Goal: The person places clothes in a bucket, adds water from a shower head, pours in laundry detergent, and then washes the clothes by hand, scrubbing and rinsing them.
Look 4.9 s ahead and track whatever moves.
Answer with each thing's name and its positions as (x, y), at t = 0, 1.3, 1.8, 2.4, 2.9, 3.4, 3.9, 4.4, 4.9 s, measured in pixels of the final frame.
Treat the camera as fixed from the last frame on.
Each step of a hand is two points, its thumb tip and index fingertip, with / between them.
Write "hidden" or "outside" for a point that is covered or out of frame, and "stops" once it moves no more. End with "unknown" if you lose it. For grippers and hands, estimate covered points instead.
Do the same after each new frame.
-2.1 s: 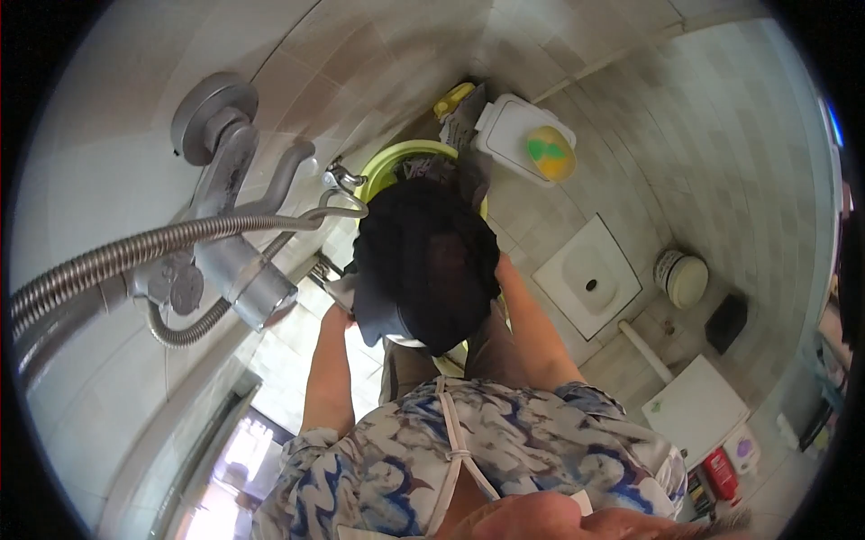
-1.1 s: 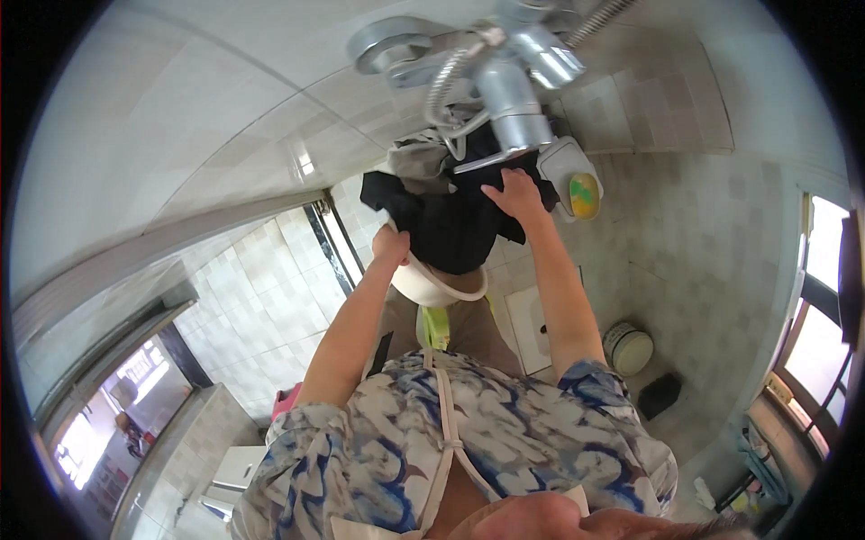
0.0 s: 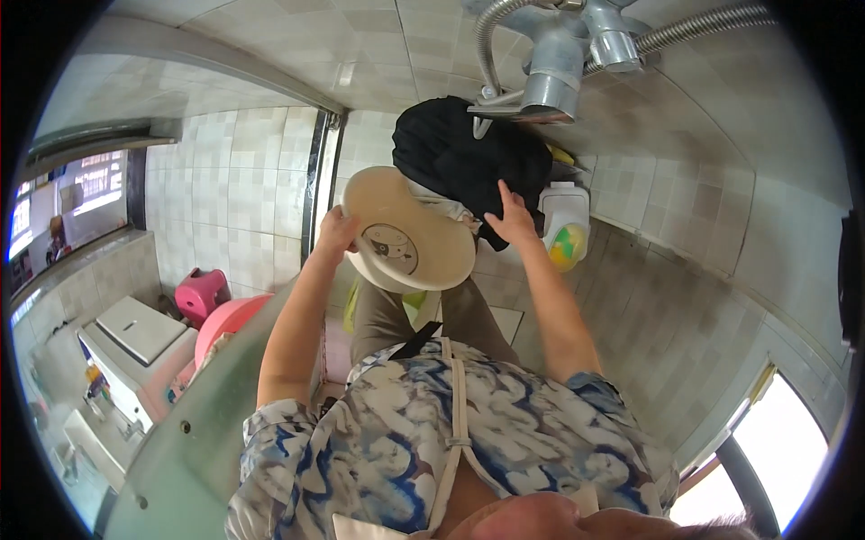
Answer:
cream plastic basin: (403, 236) (353, 161) (367, 161) stops
bundle of black and grey clothes: (470, 162) (416, 139) (418, 149) (426, 145) (426, 145) (448, 153) (462, 188) (483, 207) (503, 188)
left hand: (358, 216)/(359, 216) (325, 159)/(324, 159) (345, 176)/(337, 183) (341, 252)/(340, 246) (324, 245)/(331, 247) (426, 151)/(433, 124) (435, 198)/(442, 185) (470, 227)/(466, 198) (475, 201)/(478, 187)
right hand: (487, 215)/(503, 178) (412, 163)/(419, 155) (418, 177)/(423, 169) (431, 271)/(438, 260) (448, 295)/(446, 298) (473, 207)/(493, 212) (461, 220)/(470, 211) (489, 244)/(504, 240) (517, 223)/(522, 220)

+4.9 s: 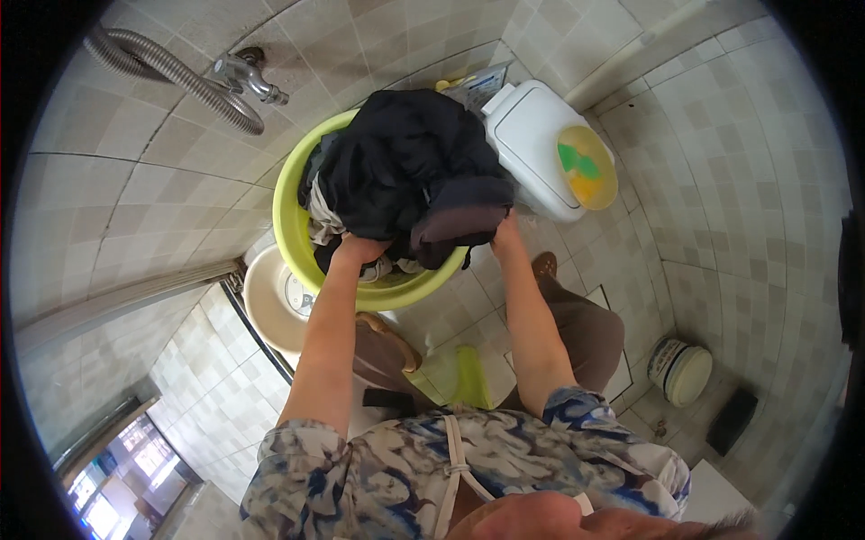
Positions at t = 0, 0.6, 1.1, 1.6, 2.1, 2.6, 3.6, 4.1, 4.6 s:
bundle of black and grey clothes: (408, 180) (357, 216) (221, 369) (280, 260) (296, 219) (322, 203) (332, 200) (325, 206) (340, 215)
left hand: (392, 242)/(381, 218) (355, 293)/(345, 267) (233, 392)/(203, 353) (288, 314)/(270, 259) (299, 258)/(291, 217) (301, 245)/(299, 193) (320, 177)/(309, 174) (332, 230)/(307, 190) (324, 233)/(314, 199)
right hand: (484, 208)/(490, 196) (369, 271)/(361, 240) (271, 390)/(244, 361) (315, 292)/(284, 248) (328, 236)/(307, 203) (381, 194)/(373, 183) (337, 208)/(335, 167) (347, 198)/(348, 172) (363, 229)/(382, 193)

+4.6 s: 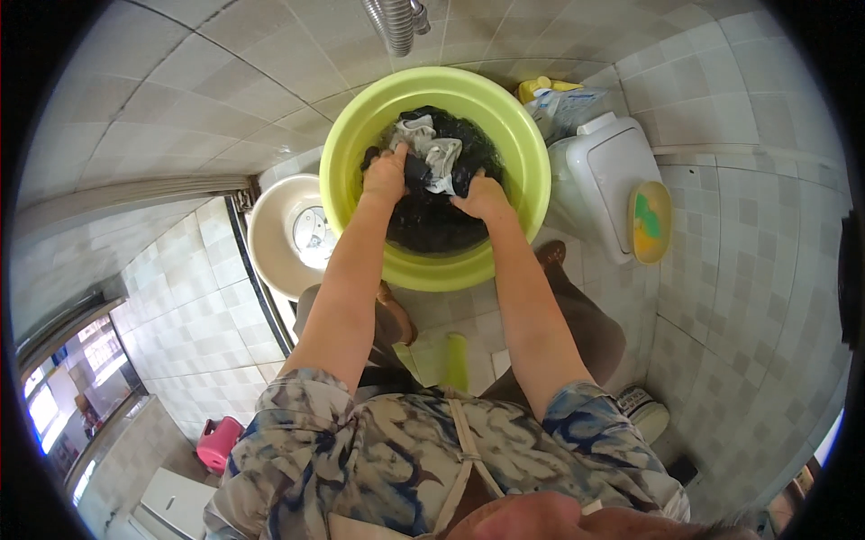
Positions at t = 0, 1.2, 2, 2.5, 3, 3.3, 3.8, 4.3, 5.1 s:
bundle of black and grey clothes: (432, 175) (394, 196) (409, 154) (395, 192) (308, 266) (296, 270) (287, 252) (349, 175) (332, 221)
small chrome tap handle: outside outside outside outside outside outside (355, 2) stops
left hand: (402, 188)/(406, 145) (358, 287)/(349, 224) (421, 168)/(414, 119) (404, 215)/(397, 164) (302, 278)/(286, 240) (296, 273)/(283, 239) (269, 240)/(251, 211) (265, 187)/(243, 159) (265, 215)/(245, 183)
right hand: (452, 201)/(483, 168) (409, 198)/(429, 175) (445, 155)/(453, 154) (402, 84)/(409, 43) (140, 100)/(158, 31) (154, 104)/(168, 51) (311, 179)/(327, 151) (364, 210)/(378, 152) (341, 227)/(356, 219)

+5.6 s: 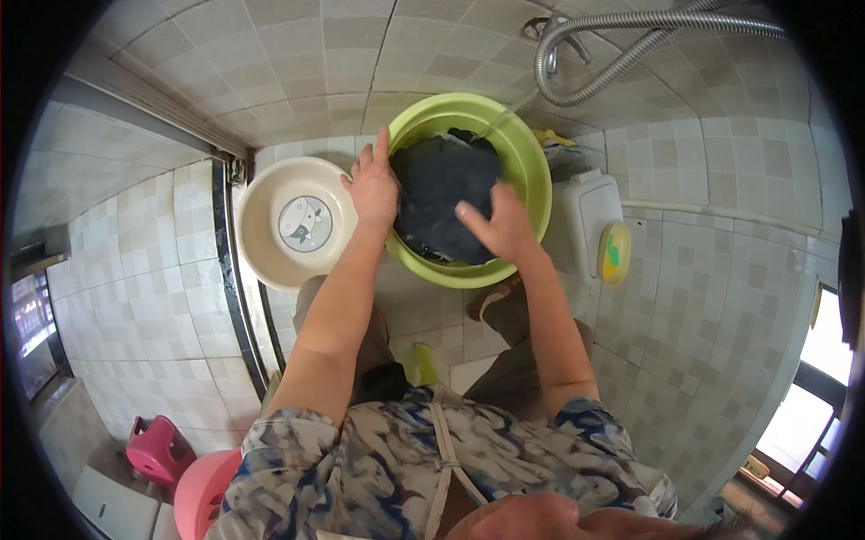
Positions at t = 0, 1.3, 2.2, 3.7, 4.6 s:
bundle of black and grey clothes: (446, 194) (462, 167) (450, 165) (527, 181) (493, 181)
left hand: (384, 169)/(382, 131) (408, 144)/(408, 113) (407, 136)/(406, 107) (466, 154)/(471, 121) (521, 182)/(520, 170)
right hand: (464, 211)/(475, 183) (483, 159)/(489, 134) (456, 177)/(467, 150) (614, 159)/(614, 148) (639, 159)/(634, 153)

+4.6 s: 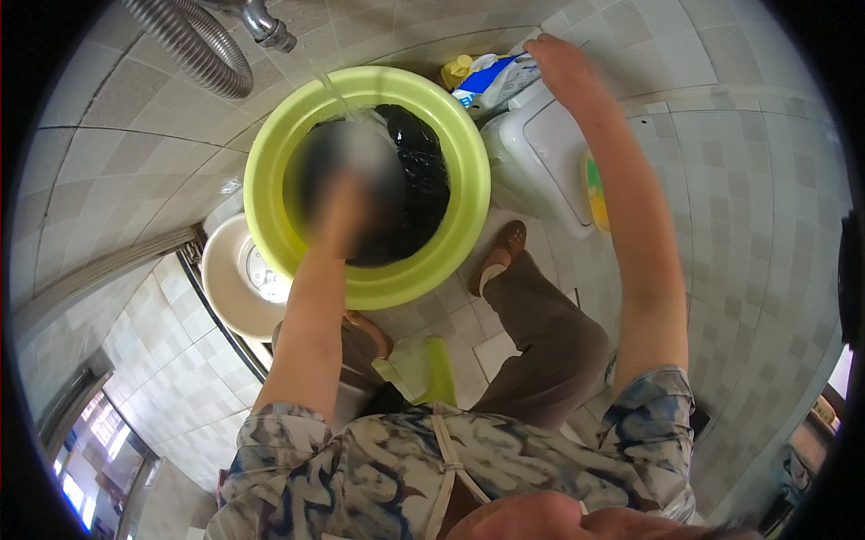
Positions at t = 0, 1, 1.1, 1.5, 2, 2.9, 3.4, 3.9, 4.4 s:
bundle of black and grey clothes: (368, 184) (371, 195) (373, 191) (368, 204) (340, 223) stops
white and blue detergent bag: (495, 84) (536, 95) (546, 82) (657, 125) outside outside outside outside outside
left hand: (371, 186)/(366, 171) (390, 256)/(364, 213) (386, 252)/(367, 205) (382, 306)/(353, 246) outside outside outside (280, 527)/(296, 494) outside/(323, 504)
right hand: (552, 56)/(540, 48) (625, 88)/(618, 85) (637, 79)/(631, 73) (800, 179)/(798, 161) unknown

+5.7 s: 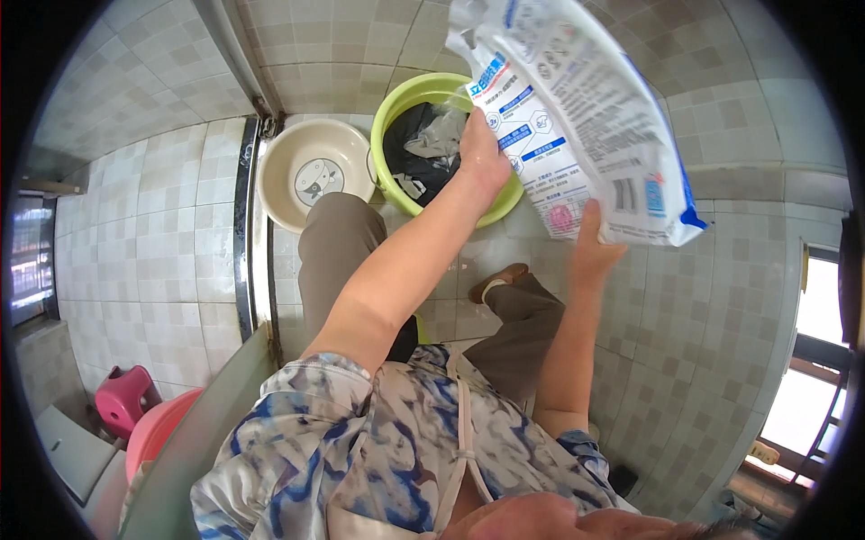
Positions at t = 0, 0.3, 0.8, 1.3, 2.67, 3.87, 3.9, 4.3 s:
white and blue detergent bag: (578, 121) (594, 118) (609, 139) (603, 161) (626, 144) (665, 172) (667, 174) (650, 165)
left hand: (478, 105)/(499, 97) (491, 106)/(508, 98) (540, 167)/(520, 165) (531, 184)/(529, 189) (523, 177)/(523, 185) (568, 188)/(556, 192) (569, 187)/(557, 191) (579, 199)/(570, 198)
right hand: (590, 202)/(598, 195) (614, 198)/(615, 189) (633, 232)/(628, 224) (636, 250)/(633, 240) (639, 224)/(635, 226) (673, 246)/(665, 238) (675, 249)/(666, 240) (660, 231)/(652, 224)

